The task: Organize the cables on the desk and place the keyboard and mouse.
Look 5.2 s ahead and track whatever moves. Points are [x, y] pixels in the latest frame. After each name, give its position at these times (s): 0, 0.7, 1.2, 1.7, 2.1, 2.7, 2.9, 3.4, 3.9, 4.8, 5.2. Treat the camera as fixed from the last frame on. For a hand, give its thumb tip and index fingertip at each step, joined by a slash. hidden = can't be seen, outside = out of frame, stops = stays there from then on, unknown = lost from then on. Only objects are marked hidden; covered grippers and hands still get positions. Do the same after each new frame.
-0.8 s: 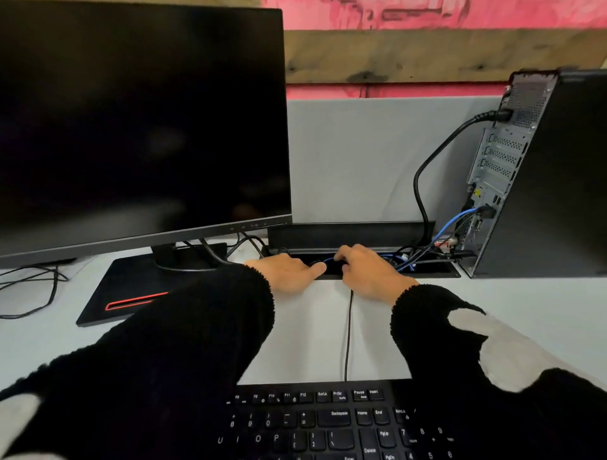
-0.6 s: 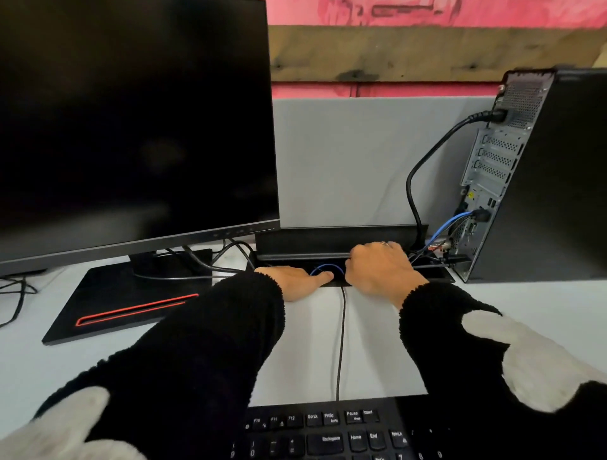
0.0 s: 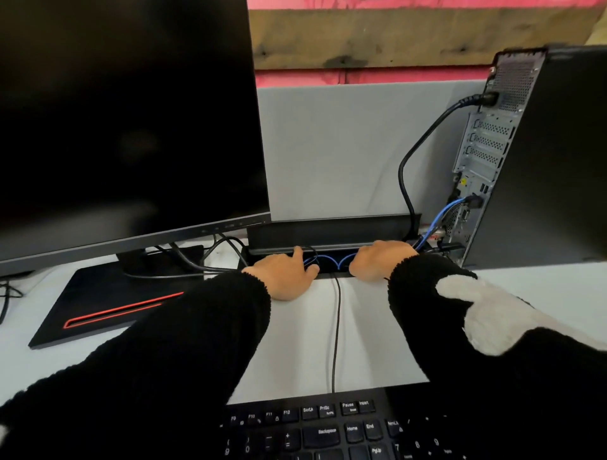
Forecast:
blue network cable: [341, 261] [343, 263] [339, 265] [337, 268] [335, 266] [331, 265] [336, 272] [370, 263] stops
black keyboard: [251, 440] [251, 440] [251, 440] [251, 440] [251, 440] [251, 440] [251, 440] [254, 453] [276, 421] [310, 348] [327, 319]
left hand: [316, 265]/[299, 254] [301, 272]/[294, 280] [293, 268]/[286, 272] [292, 269]/[290, 273] [311, 262]/[292, 280] [313, 265]/[302, 269] [332, 277]/[316, 278] outside/[317, 396] outside/[321, 385] outside/[249, 320] [306, 402]/[305, 323]
right hand: [360, 262]/[369, 273] [346, 265]/[357, 269] [357, 263]/[351, 266] [346, 265]/[360, 279] [345, 262]/[352, 277] [340, 260]/[342, 271] [346, 272]/[337, 265] [335, 378]/[327, 335] outside/[320, 376] [417, 445]/[358, 316] [431, 381]/[376, 284]

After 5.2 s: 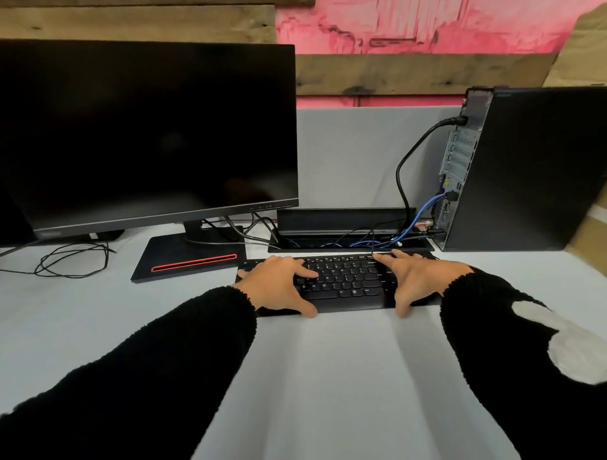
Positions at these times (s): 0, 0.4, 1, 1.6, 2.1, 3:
black wired mouse: [471, 288] [471, 288] [471, 288] [471, 288] [482, 279] [499, 267]
left hand: [322, 315]/[322, 273] [328, 314]/[327, 275] [313, 314]/[279, 272] [308, 297]/[280, 257] [328, 301]/[308, 248] [353, 307]/[342, 249]
right hand: [408, 313]/[375, 253] [412, 317]/[387, 261] [399, 313]/[390, 269] [388, 304]/[382, 261] [445, 264]/[446, 250] [477, 268]/[478, 263]

